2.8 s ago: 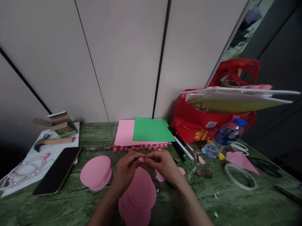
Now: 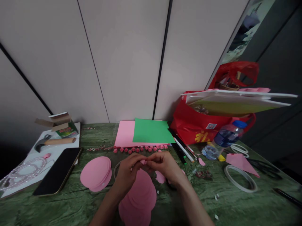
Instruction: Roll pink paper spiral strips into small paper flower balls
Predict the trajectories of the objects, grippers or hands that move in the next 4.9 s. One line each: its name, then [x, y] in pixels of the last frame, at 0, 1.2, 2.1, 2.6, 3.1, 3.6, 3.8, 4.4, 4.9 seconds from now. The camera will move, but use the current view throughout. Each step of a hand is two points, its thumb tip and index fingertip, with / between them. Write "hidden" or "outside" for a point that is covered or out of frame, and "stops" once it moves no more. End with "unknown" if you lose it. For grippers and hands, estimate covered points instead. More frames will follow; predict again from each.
small pink rolled paper flower: [143, 162] [143, 162] [142, 161] [143, 161] [142, 159] [140, 159] [140, 160] [140, 162] [149, 156]
left hand: [142, 161]/[148, 160] [145, 162]/[147, 158] [146, 163]/[148, 159] [146, 163]/[145, 160] [146, 161]/[145, 156] [144, 161]/[144, 156] [143, 161]/[143, 156] [144, 164]/[144, 162] [144, 164]/[144, 158]
right hand: [145, 163]/[144, 163] [148, 161]/[146, 162] [146, 162]/[143, 162] [146, 160]/[142, 160] [146, 159]/[141, 160] [145, 161]/[138, 159] [145, 162]/[137, 160] [144, 165]/[139, 164] [150, 160]/[149, 158]

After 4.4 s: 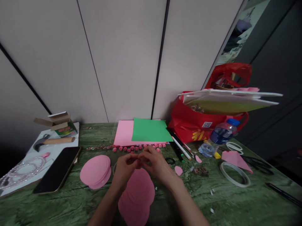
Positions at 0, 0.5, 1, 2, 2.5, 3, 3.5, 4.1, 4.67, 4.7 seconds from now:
small pink rolled paper flower: [139, 159] [148, 153] [165, 149] [163, 151] [150, 149] [140, 153] [140, 154] [141, 154] stops
left hand: [143, 161]/[143, 159] [143, 161]/[143, 156] [133, 167]/[135, 163] [130, 168]/[130, 172] [141, 156]/[141, 154] [140, 156]/[137, 147] [138, 158]/[138, 146] [139, 157]/[138, 146] [141, 156]/[140, 148] [141, 156]/[140, 148]
right hand: [143, 162]/[138, 161] [149, 157]/[148, 156] [165, 150]/[164, 150] [163, 152]/[162, 151] [151, 151]/[151, 144] [146, 155]/[141, 152] [141, 156]/[141, 158] [144, 154]/[143, 158] stops

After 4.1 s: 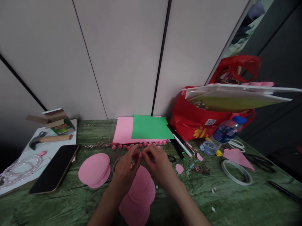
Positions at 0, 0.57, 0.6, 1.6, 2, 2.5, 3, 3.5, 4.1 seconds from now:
small pink rolled paper flower: [141, 154] [142, 155] [142, 155] [144, 158] [144, 159] [143, 158] [141, 155] stops
left hand: [139, 157]/[138, 145] [141, 156]/[140, 148] [141, 156]/[140, 148] [142, 161]/[139, 150] [142, 161]/[139, 151] [142, 160]/[139, 150] [142, 156]/[135, 146] [143, 156]/[141, 150] [141, 153]/[144, 153]
right hand: [144, 154]/[143, 157] [146, 153]/[145, 158] [146, 153]/[145, 158] [147, 154]/[148, 157] [147, 156]/[149, 158] [145, 156]/[145, 161] [146, 160]/[138, 154] [143, 162]/[137, 156] [145, 158]/[142, 157]

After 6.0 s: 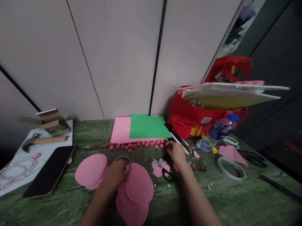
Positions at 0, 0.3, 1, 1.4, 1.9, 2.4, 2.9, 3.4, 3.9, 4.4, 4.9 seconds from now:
pink paper spiral strip: [138, 181] [138, 181] [138, 181] [138, 171] [134, 156] [141, 155] [139, 155] [136, 150] [137, 150] [137, 155] [137, 156]
left hand: [122, 178]/[125, 174] [121, 173]/[124, 174] [122, 165]/[124, 166] [140, 161]/[139, 165] [133, 149]/[133, 150] [139, 155]/[139, 152] [136, 152]/[137, 154] [132, 149]/[132, 146] [140, 156]/[132, 141] [140, 156]/[134, 142] [132, 149]/[134, 150]

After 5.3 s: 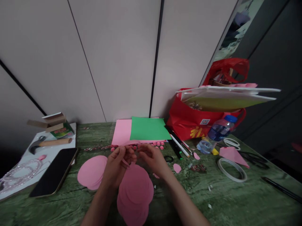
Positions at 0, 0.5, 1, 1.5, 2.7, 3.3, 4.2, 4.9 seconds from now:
pink paper spiral strip: [129, 158] [134, 151] [136, 158] stops
left hand: [128, 148]/[130, 149] [131, 148]/[132, 145] [137, 155]/[137, 154] [138, 155]/[139, 153] [138, 154]/[138, 156] [138, 155]/[135, 159] stops
right hand: [139, 154]/[137, 149] [144, 146]/[142, 149] [139, 154]/[139, 154] [140, 155]/[138, 155] [140, 152]/[141, 155] [139, 156]/[138, 157] stops

